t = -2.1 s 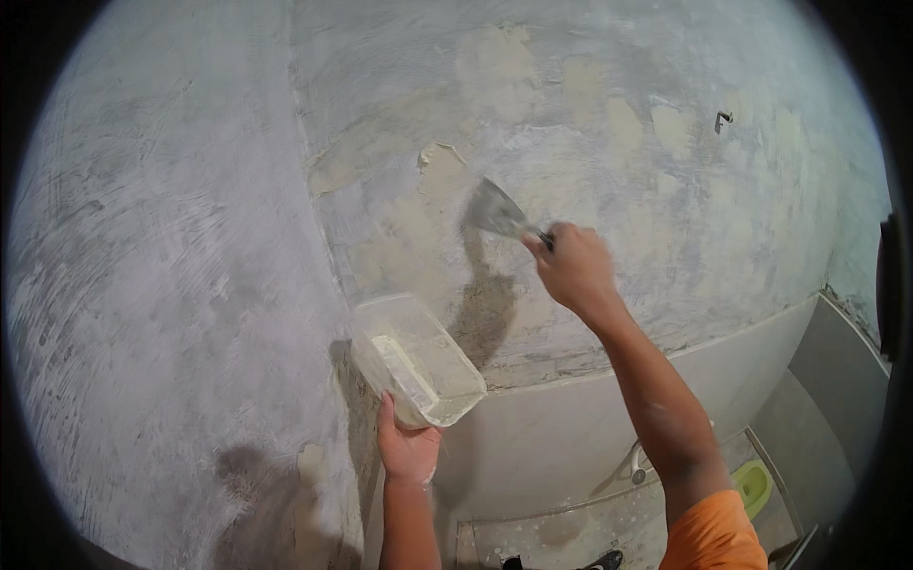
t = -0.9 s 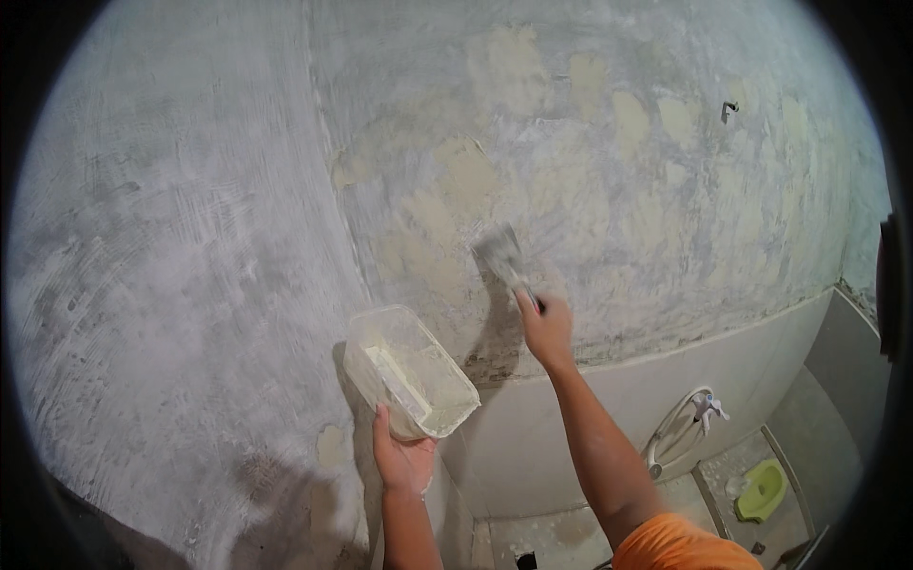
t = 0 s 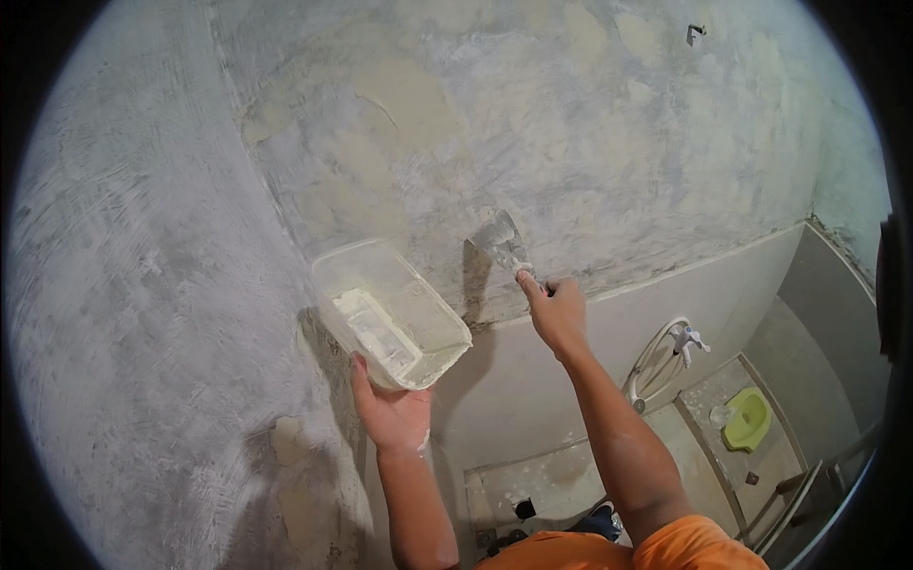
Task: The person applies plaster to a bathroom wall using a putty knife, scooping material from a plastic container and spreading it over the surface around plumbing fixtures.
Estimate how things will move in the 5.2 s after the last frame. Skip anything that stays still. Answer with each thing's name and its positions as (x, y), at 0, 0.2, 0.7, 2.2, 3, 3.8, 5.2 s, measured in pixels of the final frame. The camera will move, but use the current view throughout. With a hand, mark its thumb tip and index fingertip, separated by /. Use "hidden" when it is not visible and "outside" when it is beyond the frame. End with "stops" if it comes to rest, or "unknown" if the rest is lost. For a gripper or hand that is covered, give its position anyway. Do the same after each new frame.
clear plastic plaster container: (389, 315) (376, 317) (374, 337) (386, 354) (411, 374) (408, 397) (367, 466)
metal putty knife with dark handle: (512, 254) (440, 144) (501, 264) (459, 222) (515, 324) (489, 340) (461, 395)
left hand: (349, 358)/(374, 325) (330, 369)/(357, 331) (333, 387)/(359, 348) (347, 403)/(369, 366) (388, 406)/(397, 386) (387, 431)/(391, 410) (349, 496)/(354, 472)
right hand: (523, 275)/(540, 310) (457, 170)/(490, 215) (508, 289)/(524, 317) (468, 245)/(484, 277) (522, 337)/(530, 360) (492, 357)/(502, 376) (463, 411)/(470, 426)

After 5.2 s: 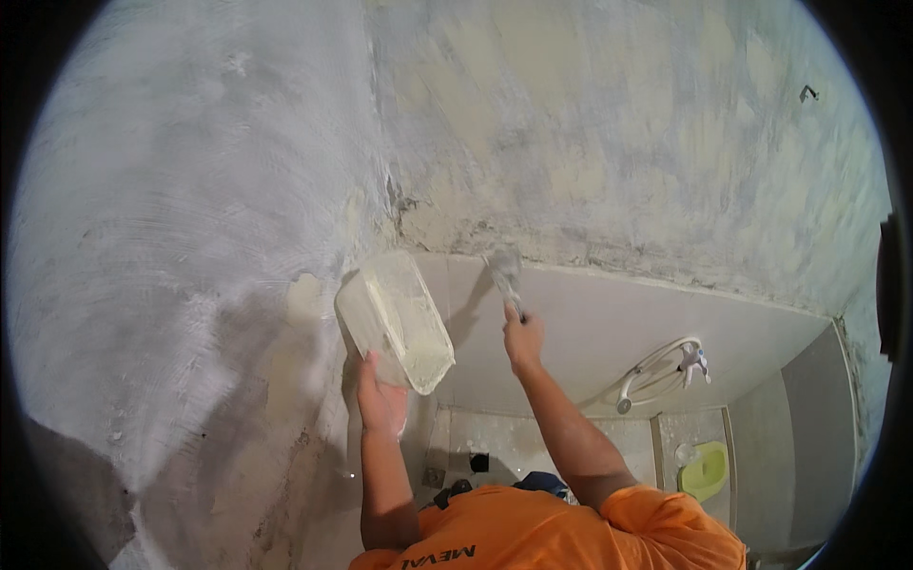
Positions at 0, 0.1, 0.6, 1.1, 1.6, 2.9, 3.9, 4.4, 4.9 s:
clear plastic plaster container: (397, 322) (394, 326) (410, 307) (422, 285) (407, 313) (608, 166) (581, 175) (591, 161) (623, 164)
metal putty knife with dark handle: (508, 282) (526, 282) (560, 281) (440, 110) (514, 179) (691, 171) (724, 17) (741, 148) (717, 192)
left hand: (367, 351)/(375, 329) (362, 355)/(372, 334) (375, 342)/(389, 317) (386, 317)/(400, 292) (372, 343)/(383, 323) (564, 176)/(569, 166) (537, 194)/(541, 179) (557, 174)/(552, 163) (591, 166)/(588, 165)
right hand: (506, 298)/(506, 319) (516, 296)/(514, 318) (559, 294)/(554, 317) (458, 130)/(466, 164) (526, 204)/(521, 236) (699, 183)/(690, 225) (735, 40)/(730, 70) (746, 165)/(738, 181) (731, 199)/(722, 222)

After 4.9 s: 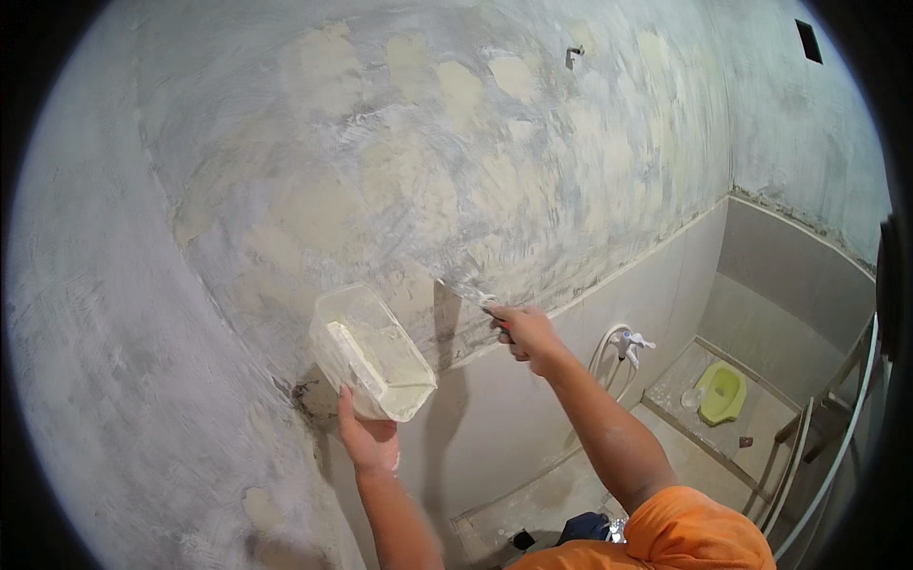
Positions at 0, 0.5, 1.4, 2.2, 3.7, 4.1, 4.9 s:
clear plastic plaster container: (372, 353) (419, 310) (616, 195) (729, 194) (784, 218) (785, 222) (742, 232)
metal putty knife with dark handle: (476, 296) (518, 160) (653, 137) (749, 218) (797, 230) (799, 229) (772, 237)
left hand: (338, 388)/(355, 364) (385, 339)/(401, 321) (611, 202)/(597, 202) (721, 196)/(721, 193) (777, 215)/(776, 217) (780, 220)/(778, 222) (742, 237)/(736, 236)
right hand: (493, 291)/(497, 316) (534, 168)/(533, 192) (663, 139)/(668, 154) (752, 223)/(757, 237) (799, 232)/(801, 244) (802, 231)/(804, 244) (778, 246)/(777, 254)

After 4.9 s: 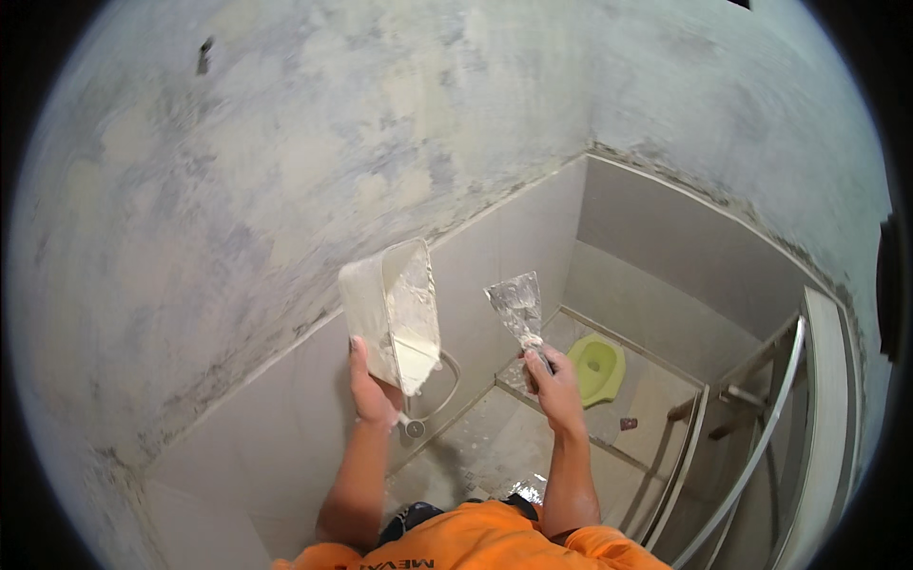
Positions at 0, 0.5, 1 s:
clear plastic plaster container: (392, 313) (312, 328) (195, 448)
metal putty knife with dark handle: (524, 322) (391, 364) (197, 440)
left hand: (349, 338)/(378, 317) (264, 346)/(288, 328) (170, 471)/(182, 449)
right hand: (529, 352)/(523, 367) (421, 399)/(421, 373) (231, 461)/(213, 442)

